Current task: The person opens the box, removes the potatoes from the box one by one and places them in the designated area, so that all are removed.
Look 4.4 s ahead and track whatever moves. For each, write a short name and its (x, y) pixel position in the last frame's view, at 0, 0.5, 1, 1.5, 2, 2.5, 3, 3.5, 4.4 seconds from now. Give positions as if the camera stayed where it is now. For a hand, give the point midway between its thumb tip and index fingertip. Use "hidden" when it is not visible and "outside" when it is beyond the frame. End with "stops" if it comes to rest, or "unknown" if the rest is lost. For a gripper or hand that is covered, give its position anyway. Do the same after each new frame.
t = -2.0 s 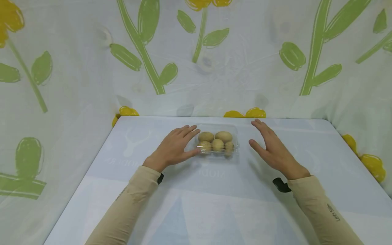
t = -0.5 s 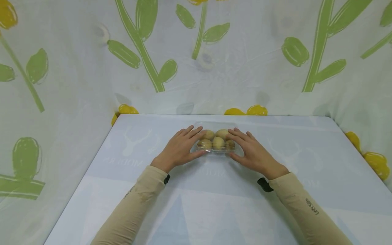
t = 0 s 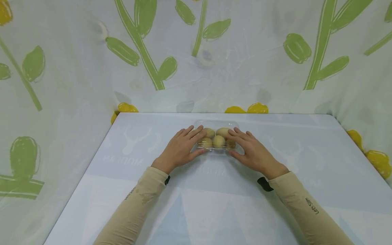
left hand: (204, 142) (204, 142) (204, 141) (204, 141) (204, 139) (204, 139) (203, 136) (202, 134) (197, 112)
right hand: (227, 145) (227, 146) (227, 145) (227, 145) (227, 143) (227, 143) (229, 139) (230, 136) (240, 115)

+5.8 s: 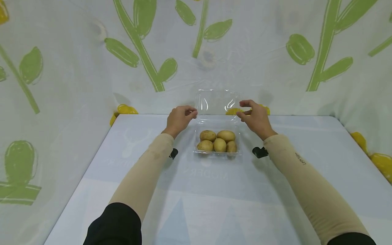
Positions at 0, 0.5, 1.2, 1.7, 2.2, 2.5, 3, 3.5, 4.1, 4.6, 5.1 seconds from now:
left hand: (195, 112) (196, 116) (193, 119) (197, 137) (200, 143) unknown
right hand: (238, 109) (237, 116) (243, 115) (242, 117) (231, 124) (221, 132) (214, 141) (212, 146) stops

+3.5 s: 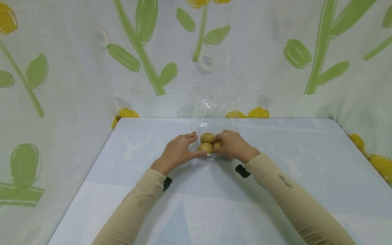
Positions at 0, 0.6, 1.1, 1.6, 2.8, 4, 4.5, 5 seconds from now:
yellow potato: (219, 146) (219, 145) (219, 145) (218, 144) (239, 128) (259, 138) (254, 140) (252, 143)
right hand: (212, 148) (212, 147) (213, 145) (211, 146) (234, 129) (254, 138) (253, 139) (250, 142)

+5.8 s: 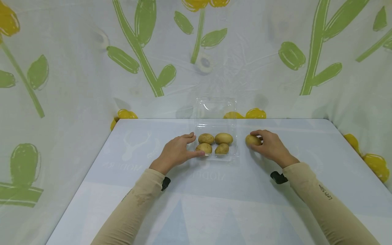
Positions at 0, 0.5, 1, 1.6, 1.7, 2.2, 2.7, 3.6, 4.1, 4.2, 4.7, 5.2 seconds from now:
right hand: (251, 141) (250, 137) (244, 130) (225, 137) (223, 139) (219, 147) (218, 152) (218, 154) (218, 153) (218, 153) (218, 152) (218, 149)

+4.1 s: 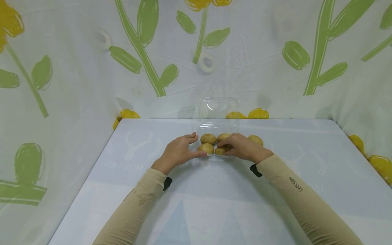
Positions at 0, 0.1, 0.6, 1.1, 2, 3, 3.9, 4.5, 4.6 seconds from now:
small brownish potato: (222, 149) (222, 149) (222, 149) (222, 146) (235, 135) (264, 132) (269, 139) stops
right hand: (220, 153) (220, 153) (220, 152) (220, 150) (231, 139) (260, 132) (265, 139) (264, 143) (264, 143)

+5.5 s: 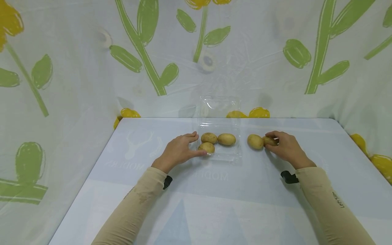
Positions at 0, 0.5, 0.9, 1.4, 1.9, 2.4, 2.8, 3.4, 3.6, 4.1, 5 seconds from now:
oval yellow potato: (227, 140) (227, 140) (227, 140) (227, 140) (227, 140) (225, 140) (224, 142) (223, 142) (223, 142) (228, 135) (261, 135)
right hand: (265, 142) (266, 138) (261, 133) (244, 130) (228, 134) (220, 142) (221, 144) (219, 144) (219, 143) (224, 137) (258, 138)

